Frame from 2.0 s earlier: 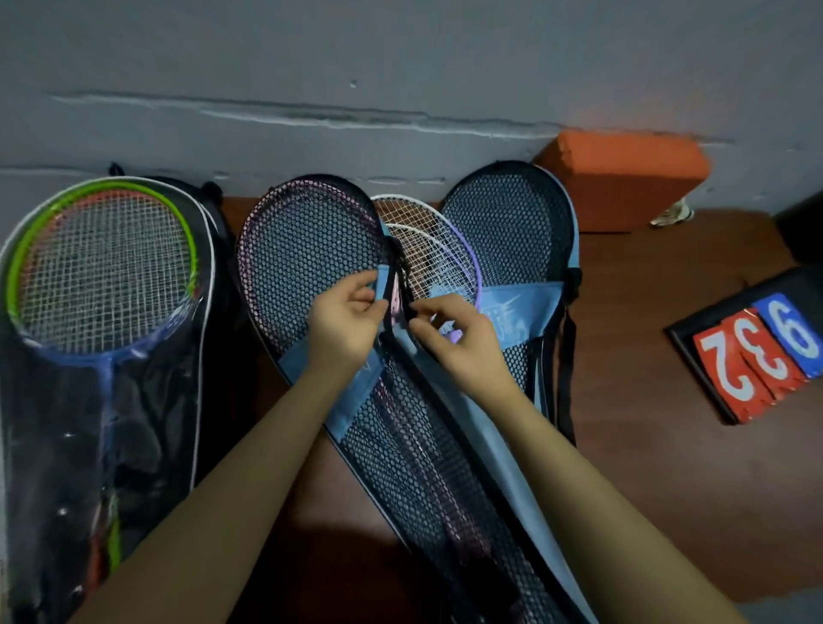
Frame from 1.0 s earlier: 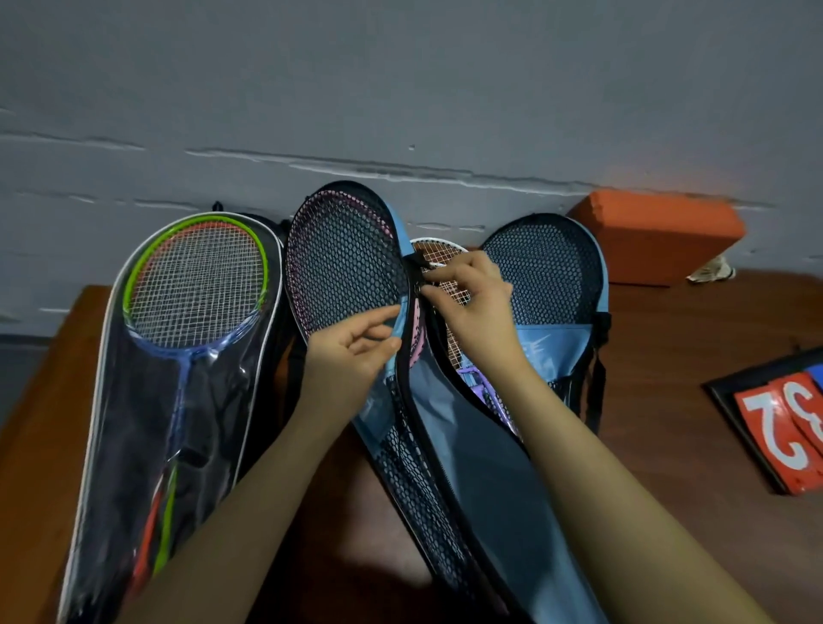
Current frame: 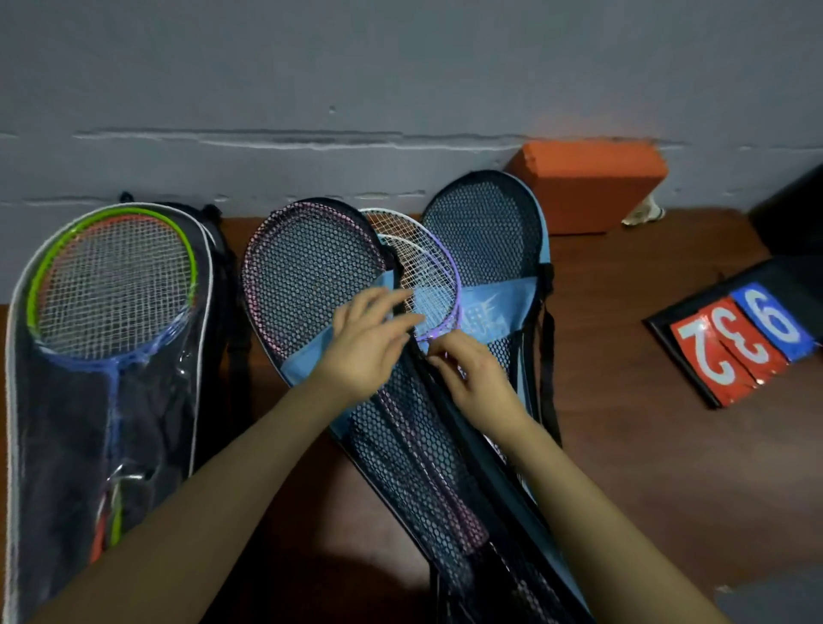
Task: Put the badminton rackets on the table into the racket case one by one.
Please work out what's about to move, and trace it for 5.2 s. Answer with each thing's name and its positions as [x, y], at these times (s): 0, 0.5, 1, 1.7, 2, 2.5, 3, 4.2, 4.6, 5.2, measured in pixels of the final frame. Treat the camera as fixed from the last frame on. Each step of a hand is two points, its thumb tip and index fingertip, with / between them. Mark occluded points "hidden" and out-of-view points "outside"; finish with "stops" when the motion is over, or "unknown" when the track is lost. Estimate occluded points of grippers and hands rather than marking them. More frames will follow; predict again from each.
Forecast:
blue mesh racket case with pink rackets: [392, 405] [393, 427] [410, 447] [457, 500] [465, 518] [477, 501] [504, 523] [461, 482] [481, 511] [451, 521]
left hand: [406, 333]/[418, 317] [414, 338]/[421, 339] [438, 391]/[448, 364] [473, 436]/[470, 416] [552, 540]/[553, 526] [547, 477]/[541, 470] [611, 540]/[604, 534] [537, 572]/[468, 520] [525, 563]/[448, 527] [459, 601]/[432, 557]
right hand: [431, 357]/[430, 359] [460, 393]/[459, 396] [481, 433]/[481, 434] [581, 554]/[585, 568] [583, 567]/[577, 569] [642, 581]/[636, 581] [678, 593]/[655, 581] [563, 541]/[544, 496] [601, 561]/[582, 512] [535, 557]/[524, 507]

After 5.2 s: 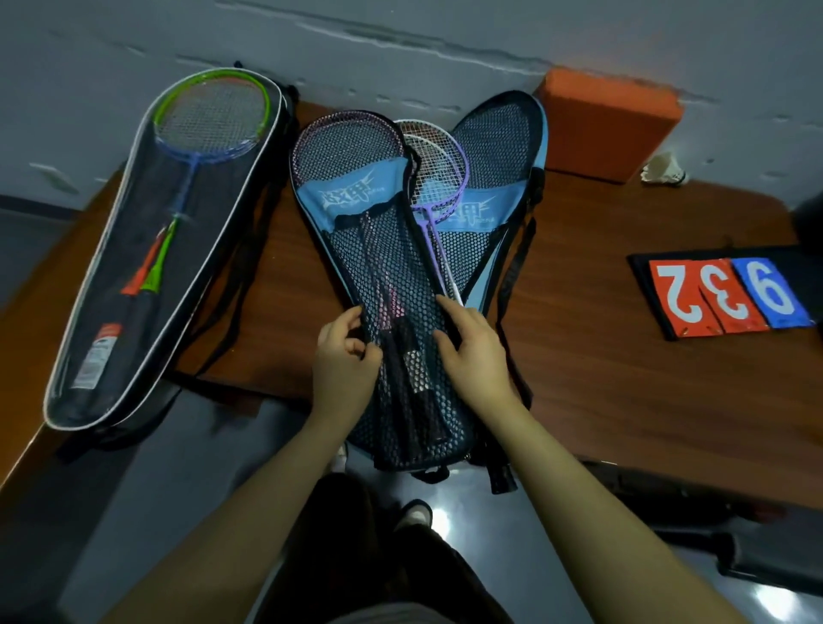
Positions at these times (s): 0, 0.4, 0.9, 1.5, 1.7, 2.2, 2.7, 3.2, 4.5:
blue mesh racket case with pink rackets: [379, 277] [380, 278] [367, 276] [213, 229] [138, 205] [29, 199] [103, 223] [127, 223] [143, 236]
left hand: [369, 340]/[360, 306] [401, 339]/[359, 323] [345, 313]/[338, 284] [217, 227]/[216, 187] [143, 188]/[147, 151] [43, 206]/[44, 172] [89, 276]/[86, 264] [135, 245]/[117, 221] [124, 227]/[123, 208]
right hand: [436, 328]/[439, 292] [438, 317]/[442, 288] [421, 320]/[436, 280] [289, 253]/[300, 223] [230, 216]/[240, 182] [132, 213]/[139, 183] [166, 271]/[188, 243] [172, 243]/[203, 219] [208, 250]/[222, 230]

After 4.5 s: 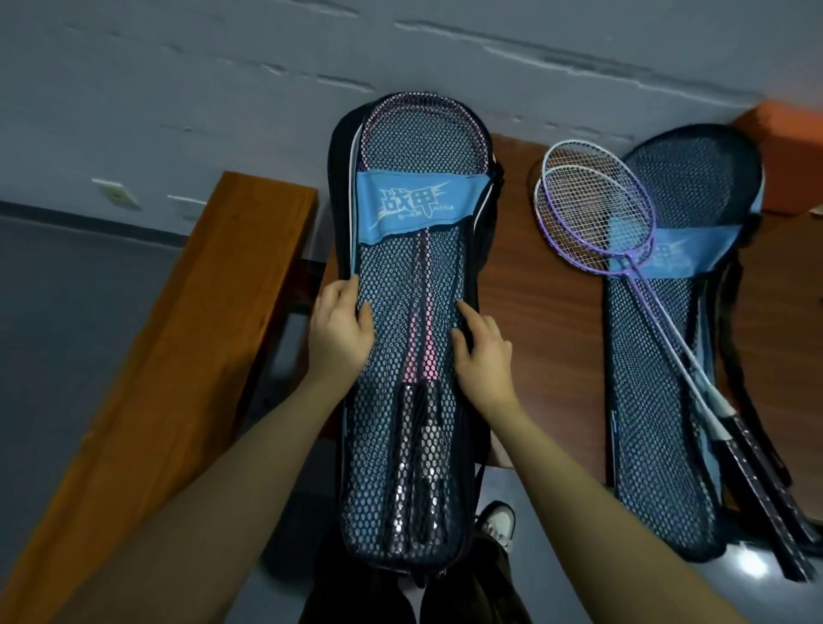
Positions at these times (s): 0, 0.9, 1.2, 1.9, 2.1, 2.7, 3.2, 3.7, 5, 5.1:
blue mesh racket case with pink rackets: [415, 322] [501, 287] stops
blue mesh racket case: [662, 335] [637, 336] [628, 335] [623, 330] [623, 332] [626, 342] [627, 345] [672, 353] [686, 355] [690, 362]
pair of purple and white badminton rackets: [662, 324] [663, 323] [665, 319] [648, 311] [664, 307] outside outside outside outside outside
left hand: [366, 303]/[352, 278] [642, 336]/[625, 305] [638, 341]/[618, 300] [622, 336]/[613, 306] [616, 340]/[604, 308] [706, 350]/[682, 325] [710, 365]/[704, 346] [762, 336]/[746, 323] [797, 339]/[793, 318] [793, 347]/[788, 327]
right hand: [457, 325]/[460, 299] [687, 347]/[687, 333] [694, 354]/[679, 332] [653, 317]/[655, 290] [668, 321]/[670, 294] outside outside outside outside outside

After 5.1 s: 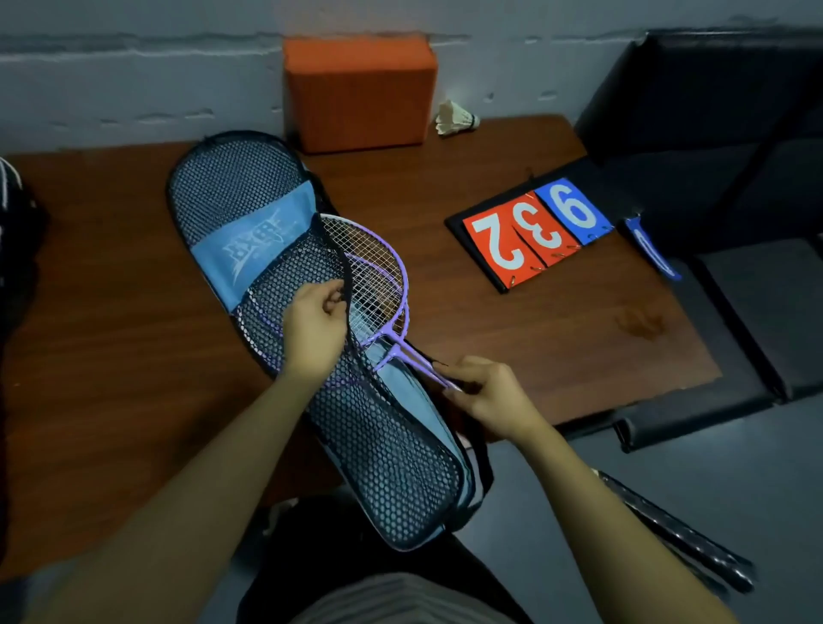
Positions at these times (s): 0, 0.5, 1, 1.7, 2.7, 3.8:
blue mesh racket case: [321, 335] [301, 332] [205, 333] [183, 333] [206, 386] [176, 408]
pair of purple and white badminton rackets: [431, 369] [361, 331] [274, 320] [248, 336] [278, 375] [235, 396]
left hand: [336, 300]/[337, 278] [309, 322]/[311, 302] [223, 311]/[231, 292] [268, 377]/[259, 352] [378, 473]/[365, 464] [327, 513]/[326, 510]
right hand: [445, 391]/[435, 366] [365, 343]/[362, 317] [276, 332]/[274, 308] [313, 375]/[319, 360] [455, 459]/[440, 427] [390, 532]/[375, 464]

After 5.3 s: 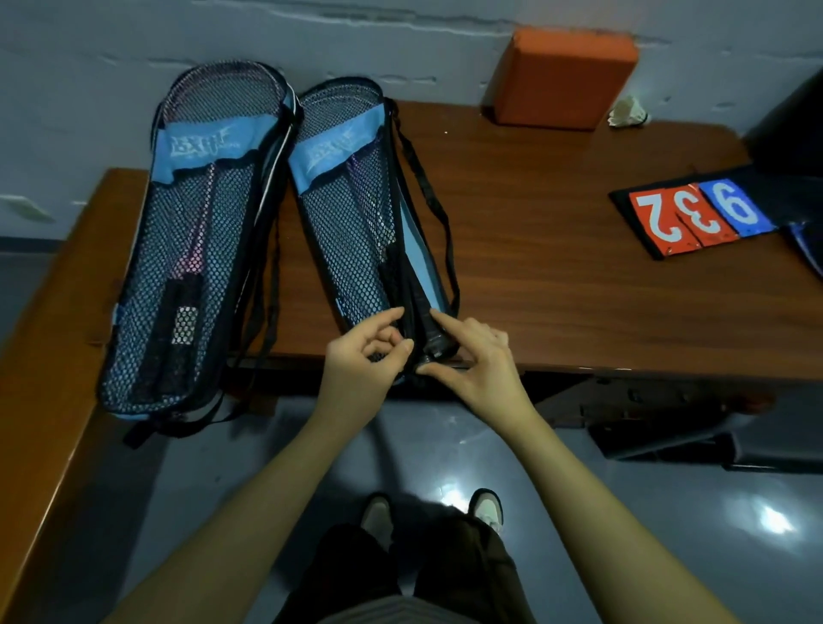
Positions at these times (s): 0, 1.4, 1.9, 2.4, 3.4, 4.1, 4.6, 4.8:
blue mesh racket case: [364, 225] [367, 227] [415, 218] [427, 215] [403, 210] [404, 192] [409, 180] [407, 174]
pair of purple and white badminton rackets: [370, 219] [372, 221] [423, 215] [430, 210] [407, 212] [411, 192] [409, 184] [409, 176]
left hand: [405, 340]/[402, 308] [414, 358]/[411, 333] [477, 343]/[475, 329] [477, 285]/[470, 265] [416, 157]/[408, 148] [406, 137]/[404, 117] [410, 146]/[411, 115] [406, 145]/[411, 118]
right hand: [418, 366]/[431, 308] [423, 360]/[438, 340] [503, 327]/[506, 307] [506, 291]/[509, 276] [426, 186]/[423, 182] [433, 125]/[432, 119] [422, 107]/[426, 93] [419, 91]/[422, 73]

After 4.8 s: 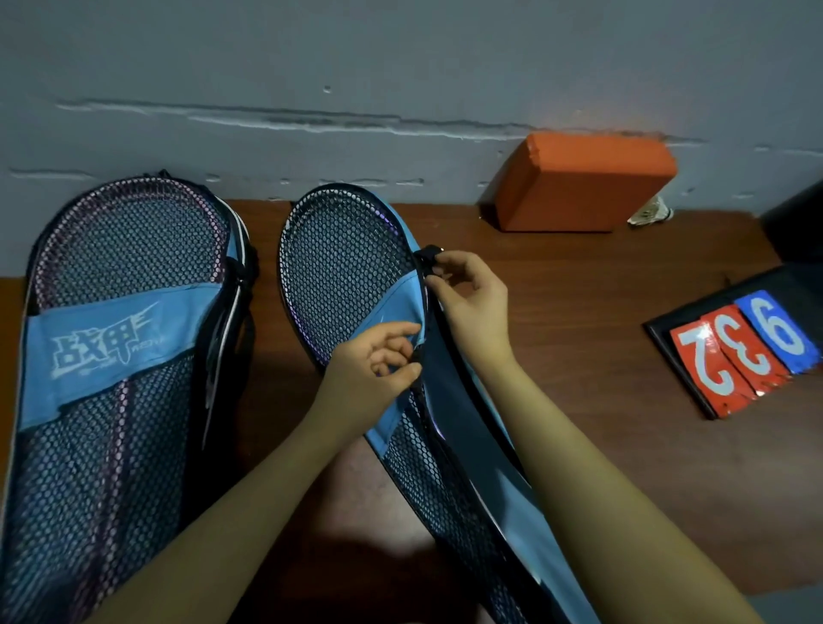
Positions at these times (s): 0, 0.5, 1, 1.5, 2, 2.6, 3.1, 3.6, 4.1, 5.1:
blue mesh racket case: [424, 418] [426, 420] [430, 432] [431, 440] [426, 454] [419, 464] [446, 507] [455, 503] [481, 514] [532, 542]
pair of purple and white badminton rackets: [427, 422] [427, 430] [431, 445] [431, 456] [426, 461] [426, 474] [457, 515] [465, 511] [496, 528] [529, 538]
left hand: [418, 366]/[422, 327] [406, 361]/[415, 329] [387, 264]/[402, 245] [394, 280]/[400, 270] [382, 280]/[387, 274] [371, 278]/[370, 276] [434, 411]/[440, 399] [441, 375]/[442, 373] [501, 475]/[499, 452] [601, 536]/[600, 512]
right hand: [427, 275]/[432, 256] [429, 259]/[420, 251] [426, 260]/[423, 268] [417, 278]/[423, 275] [414, 314]/[412, 300] [459, 380]/[449, 372] [471, 411]/[458, 406] [529, 461]/[520, 463] [549, 483]/[539, 483] [652, 550]/[642, 553]

